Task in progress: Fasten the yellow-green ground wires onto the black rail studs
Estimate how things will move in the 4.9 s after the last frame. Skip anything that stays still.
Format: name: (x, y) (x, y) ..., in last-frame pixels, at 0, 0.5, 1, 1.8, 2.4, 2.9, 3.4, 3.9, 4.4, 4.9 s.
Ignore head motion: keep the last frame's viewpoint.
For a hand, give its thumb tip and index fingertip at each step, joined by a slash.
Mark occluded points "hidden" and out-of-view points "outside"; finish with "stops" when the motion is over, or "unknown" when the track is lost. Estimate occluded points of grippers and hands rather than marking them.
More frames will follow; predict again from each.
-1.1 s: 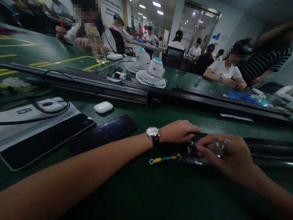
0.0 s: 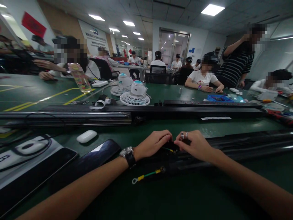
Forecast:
left hand: (170, 137)/(171, 142) (155, 152)/(162, 155) (159, 162)/(165, 168) (160, 163)/(162, 166) (161, 166)/(163, 167) (161, 167)/(169, 165) (163, 170)/(169, 165) (159, 164)/(169, 167) (165, 172)/(169, 167) (165, 171)/(168, 168)

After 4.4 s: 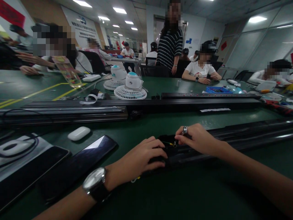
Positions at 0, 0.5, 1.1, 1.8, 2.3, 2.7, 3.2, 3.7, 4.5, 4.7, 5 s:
small silver socket wrench: (184, 132) (183, 132) (183, 140) (179, 137) (185, 132) (184, 129) (186, 126) (183, 132) (185, 131) (183, 132) (181, 135)
left hand: (164, 166)/(168, 161) (164, 166)/(167, 162) (161, 172)/(163, 168) (162, 174)/(162, 168) (163, 176)/(167, 166) (160, 164)/(165, 165) (162, 165)/(164, 165) (159, 162)/(164, 164) (161, 165)/(166, 164) stops
right hand: (176, 138)/(176, 141) (176, 137)/(176, 142) (176, 143)/(173, 148) (173, 142)/(173, 147) (177, 139)/(175, 144) (178, 133)/(180, 139) (179, 133)/(180, 137) (175, 140)/(175, 142) (177, 138)/(176, 140) (175, 139)/(175, 142) (175, 142)/(174, 144)

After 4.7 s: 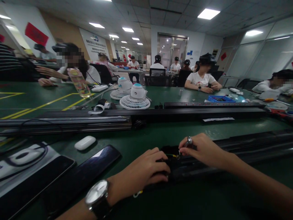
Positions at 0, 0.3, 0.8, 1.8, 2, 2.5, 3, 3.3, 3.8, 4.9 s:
small silver socket wrench: (188, 142) (186, 145) (187, 143) (188, 143) (187, 144) (188, 143) (192, 151) (193, 139) (187, 144) (188, 149)
right hand: (180, 150)/(179, 152) (180, 153)/(178, 155) (180, 151)/(179, 152) (180, 149)/(180, 152) (180, 151)/(179, 152) (181, 150)/(180, 152) (186, 154)/(180, 157) (184, 146)/(182, 148) (179, 151)/(179, 153) (181, 155)/(179, 156)

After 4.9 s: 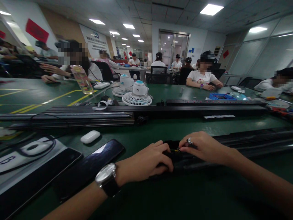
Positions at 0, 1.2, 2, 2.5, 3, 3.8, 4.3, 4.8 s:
small silver socket wrench: (188, 143) (190, 140) (189, 140) (191, 135) stops
left hand: (167, 170)/(173, 172) (169, 174)/(173, 167) (169, 172)/(170, 169) stops
right hand: (182, 148)/(180, 149) (182, 146)/(180, 148) (181, 145)/(181, 147) (182, 139)/(182, 143) (181, 143)/(182, 146) (181, 141)/(182, 145) stops

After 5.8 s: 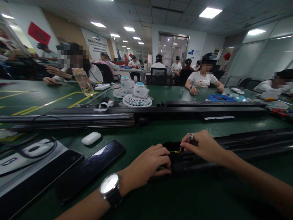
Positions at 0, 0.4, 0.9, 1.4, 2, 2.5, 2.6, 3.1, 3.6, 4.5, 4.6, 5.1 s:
small silver socket wrench: (190, 139) (193, 144) (191, 138) (191, 142) (190, 138) (189, 140) (192, 146) (189, 137) (189, 138) (189, 141) (191, 142) (190, 137)
right hand: (181, 145)/(182, 147) (186, 150)/(182, 153) (183, 145)/(183, 148) (184, 148)/(181, 150) (182, 145)/(182, 147) (183, 147)/(181, 150) (185, 150)/(181, 153) (183, 143)/(182, 147) (182, 145)/(182, 148) (183, 148)/(180, 151) (185, 148)/(181, 151) (183, 143)/(182, 146)

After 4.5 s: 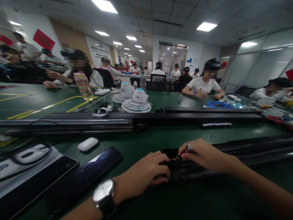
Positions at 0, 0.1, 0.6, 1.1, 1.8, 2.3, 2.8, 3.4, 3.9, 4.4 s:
small silver socket wrench: (188, 149) (190, 149) (189, 144) (190, 146) (188, 145) (189, 145) (188, 146) (191, 143) (189, 144) (189, 148)
right hand: (182, 155)/(179, 159) (184, 155)/(179, 159) (182, 150)/(181, 153) (184, 152)/(180, 155) (182, 150)/(181, 154) (183, 152)/(182, 155) (182, 151)/(181, 155) (184, 149)/(183, 153) (181, 149)/(181, 153) (183, 153)/(180, 156)

